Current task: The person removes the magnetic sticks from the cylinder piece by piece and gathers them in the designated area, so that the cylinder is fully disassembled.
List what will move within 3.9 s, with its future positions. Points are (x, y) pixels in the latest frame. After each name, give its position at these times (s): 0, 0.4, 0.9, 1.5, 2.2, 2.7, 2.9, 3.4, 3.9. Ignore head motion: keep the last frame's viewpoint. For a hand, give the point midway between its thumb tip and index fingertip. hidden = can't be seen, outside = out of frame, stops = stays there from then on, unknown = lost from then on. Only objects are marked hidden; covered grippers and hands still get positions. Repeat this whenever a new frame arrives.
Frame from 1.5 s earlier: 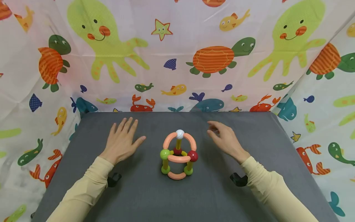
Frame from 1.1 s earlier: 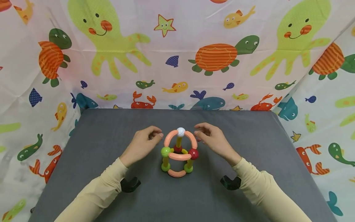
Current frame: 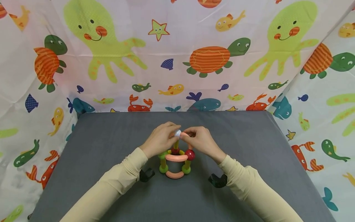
curved pink magnetic stick: (188, 139) (188, 139) (188, 139) (188, 139) (188, 140) (188, 141) (190, 142) (193, 145) (193, 147)
right hand: (182, 135) (181, 136) (183, 136) (183, 135) (182, 136) (183, 136) (184, 134) (188, 138) (189, 142)

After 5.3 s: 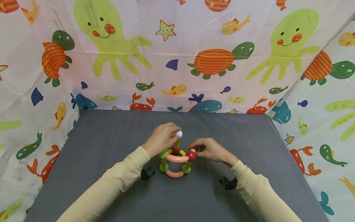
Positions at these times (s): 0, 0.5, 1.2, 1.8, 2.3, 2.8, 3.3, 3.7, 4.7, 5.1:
magnetic stick-and-ball cylinder: (176, 155) (176, 155) (176, 155) (176, 155) (176, 154) (178, 153) (178, 151) (182, 148) stops
curved pink magnetic stick: (193, 150) hidden hidden hidden hidden (186, 162) (185, 162) (182, 159) (178, 155) (176, 154)
curved pink magnetic stick: (177, 158) (177, 158) (177, 158) (177, 158) (173, 156) (168, 149) (168, 149) (171, 140) (172, 134) (170, 134)
red magnetic ball: (191, 156) (191, 156) (191, 156) (191, 155) (187, 158) (180, 160) (180, 160) (178, 153) (176, 149) (173, 148)
left hand: (182, 134) (182, 133) (157, 138) (167, 164) (166, 156) (167, 149) (178, 170) (176, 164) (177, 144) (176, 144)
right hand: (191, 152) (191, 156) (190, 143) (181, 148) (185, 151) (188, 155) (186, 152) (189, 154) (178, 157) (175, 156)

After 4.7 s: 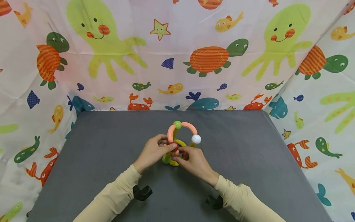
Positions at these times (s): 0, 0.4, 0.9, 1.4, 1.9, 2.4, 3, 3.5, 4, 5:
curved pink magnetic stick: (176, 153) (174, 152) (170, 151) (169, 151) (171, 152) (182, 167) (224, 148) (235, 145) stops
red magnetic ball: (174, 147) (171, 146) (165, 145) (164, 144) (166, 144) (164, 143) (164, 143) (164, 143) (164, 143) (167, 144)
left hand: (175, 142) (174, 142) (168, 140) (168, 142) (168, 142) (168, 141) (168, 141) (167, 141) (168, 141) (175, 129)
right hand: (176, 155) (174, 154) (169, 152) (168, 153) (170, 151) (179, 160) (223, 140) (231, 138) (233, 138) (168, 150)

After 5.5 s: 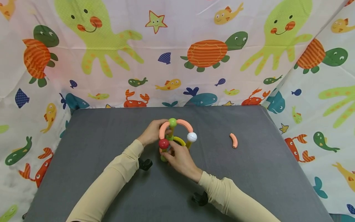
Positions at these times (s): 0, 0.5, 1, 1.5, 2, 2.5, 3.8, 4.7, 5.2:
curved pink magnetic stick: (163, 129) (163, 133) (166, 139) (171, 143) (171, 143) (175, 143) (179, 144) hidden hidden
red magnetic ball: (164, 144) (169, 148) (179, 146) (186, 144) (185, 144) (188, 142) stops
left hand: (174, 127) (171, 129) (164, 134) (164, 140) (161, 140) (166, 144) (180, 145) (179, 148) (175, 149)
right hand: (163, 150) (169, 154) (182, 154) (187, 151) (184, 149) (187, 148) (186, 144) stops

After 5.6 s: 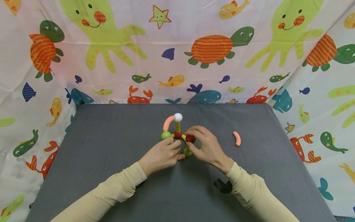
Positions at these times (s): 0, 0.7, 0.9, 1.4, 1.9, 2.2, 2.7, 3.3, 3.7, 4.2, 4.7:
red magnetic ball: (190, 139) (190, 139) (190, 139) (190, 139) (190, 139) (190, 139) (190, 139) (191, 138) (192, 135) (191, 131) (191, 131)
left hand: (177, 146) (179, 148) (179, 148) (178, 148) (166, 119) (170, 127) (171, 127) (170, 127) (169, 123) stops
right hand: (187, 139) (174, 120) (175, 121) (176, 121) (176, 122) (177, 122) (195, 138) (188, 150) (189, 146) (189, 143) (189, 143)

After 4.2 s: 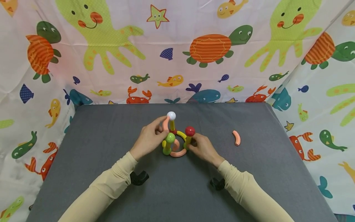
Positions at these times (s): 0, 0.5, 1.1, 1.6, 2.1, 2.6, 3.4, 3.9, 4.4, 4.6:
red magnetic ball: (190, 131) (191, 131) (190, 131) (190, 131) (190, 131) (191, 131) (189, 133) (189, 134) (191, 128) (193, 117)
left hand: (170, 124) (169, 123) (168, 130) (193, 150) (195, 136) (195, 138) (195, 140) (194, 139) stops
right hand: (188, 143) (188, 143) (192, 137) (194, 124) (188, 131) (188, 132) (187, 134) (187, 134) (188, 129) (191, 118)

